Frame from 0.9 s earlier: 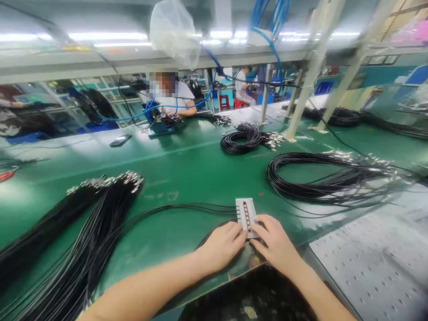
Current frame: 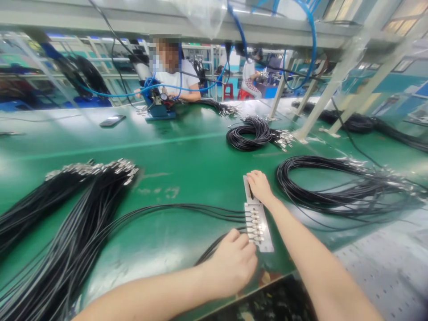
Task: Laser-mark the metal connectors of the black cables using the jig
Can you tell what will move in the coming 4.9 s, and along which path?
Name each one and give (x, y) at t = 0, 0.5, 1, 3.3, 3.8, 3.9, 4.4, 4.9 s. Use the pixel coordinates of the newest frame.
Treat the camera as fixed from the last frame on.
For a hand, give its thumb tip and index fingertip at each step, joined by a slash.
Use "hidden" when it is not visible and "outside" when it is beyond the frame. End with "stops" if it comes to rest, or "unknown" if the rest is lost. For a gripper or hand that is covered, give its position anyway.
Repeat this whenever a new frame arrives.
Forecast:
small bunch of black cables with metal connectors: (182, 208) (182, 208) (198, 246) (13, 215) hidden hidden hidden hidden
left hand: (252, 259)/(247, 262) (235, 223)/(239, 212) (229, 223)/(228, 221) (103, 174)/(93, 173) (79, 182)/(68, 187) unknown
right hand: (250, 175)/(245, 174) (263, 252)/(259, 204) (260, 252)/(257, 204) (266, 242)/(260, 203) (265, 253)/(261, 205) (264, 246)/(261, 203) (305, 191)/(302, 186) (294, 185)/(298, 187)

